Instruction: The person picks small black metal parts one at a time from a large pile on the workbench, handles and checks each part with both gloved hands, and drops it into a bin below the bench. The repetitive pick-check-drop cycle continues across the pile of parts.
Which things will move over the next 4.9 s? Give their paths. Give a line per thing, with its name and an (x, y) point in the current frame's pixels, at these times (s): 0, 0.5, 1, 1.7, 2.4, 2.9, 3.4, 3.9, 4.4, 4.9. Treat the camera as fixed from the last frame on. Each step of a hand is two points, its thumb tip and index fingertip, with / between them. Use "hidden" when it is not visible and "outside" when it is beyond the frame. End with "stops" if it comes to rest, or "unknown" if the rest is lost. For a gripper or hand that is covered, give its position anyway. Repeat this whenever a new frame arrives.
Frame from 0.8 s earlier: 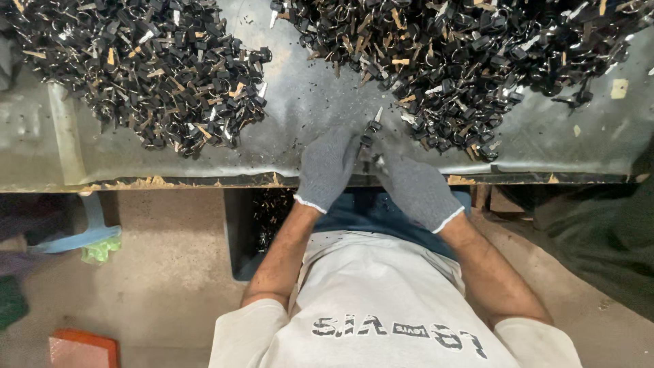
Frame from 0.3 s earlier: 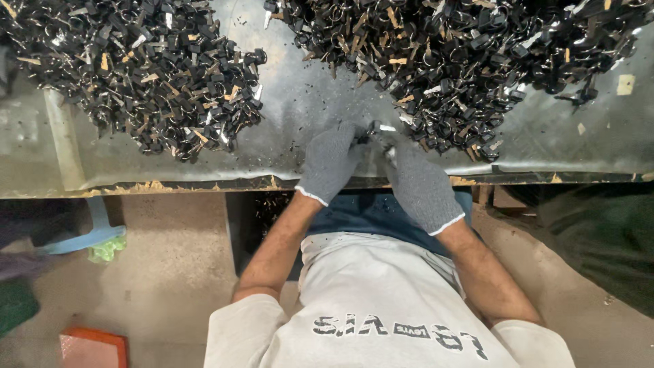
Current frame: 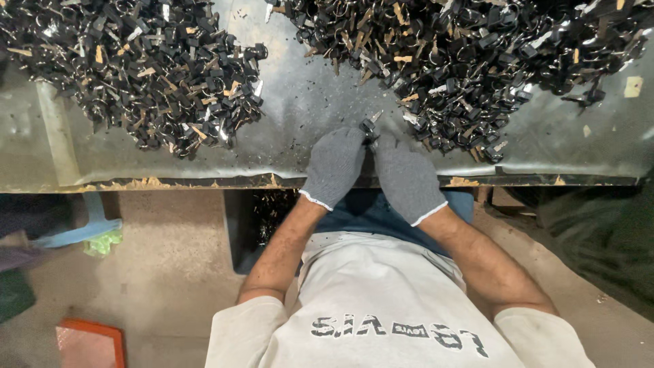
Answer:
black-headed keys on a ring: (369, 127) (373, 130) (369, 129) (371, 149) (375, 140) (375, 140) (374, 144) hidden hidden hidden
black-headed keys on a ring: hidden hidden hidden hidden hidden hidden hidden (332, 58) (373, 140) (375, 138)
small metal trimming tool: (390, 151) (385, 148) (385, 151) (384, 155) hidden hidden hidden (375, 150) (387, 158) hidden
left hand: (360, 148)/(360, 141) (359, 151)/(361, 134) (359, 152)/(362, 132) (357, 158)/(355, 150) (362, 155)/(366, 142) (360, 152)/(366, 142) (361, 156)/(367, 144) (341, 61)/(328, 54) (360, 151)/(363, 129) (362, 156)/(366, 143)
right hand: (384, 153)/(388, 134) (384, 161)/(388, 119) (385, 156)/(395, 150) (384, 165)/(388, 142) (386, 153)/(393, 148) (378, 160)/(388, 152) (389, 154)/(394, 149) (377, 163)/(388, 150) (386, 170)/(396, 148) (387, 160)/(389, 151)

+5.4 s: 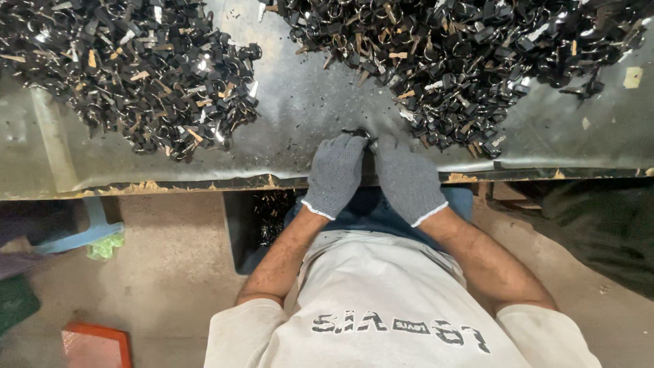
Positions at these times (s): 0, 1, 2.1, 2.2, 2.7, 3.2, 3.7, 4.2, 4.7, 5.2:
black-headed keys on a ring: (363, 136) (372, 144) (373, 135) (374, 133) (372, 133) (367, 140) (368, 138) (371, 148) hidden hidden
small metal trimming tool: hidden hidden hidden hidden (386, 145) (380, 150) (374, 153) (377, 156) (379, 153) (389, 156)
left hand: (359, 153)/(363, 143) (362, 161)/(355, 161) (362, 153)/(363, 143) (362, 153)/(365, 144) (360, 153)/(363, 142) (357, 158)/(361, 137) (362, 160)/(359, 150) (365, 165)/(359, 164) (272, 79)/(257, 63) (246, 57)/(211, 25)
right hand: (383, 150)/(390, 141) (382, 166)/(388, 152) (378, 158)/(386, 138) (389, 157)/(393, 147) (381, 159)/(386, 133) (383, 169)/(385, 151) (381, 161)/(388, 134) (378, 167)/(385, 156) (380, 163)/(391, 144) (389, 172)/(396, 136)

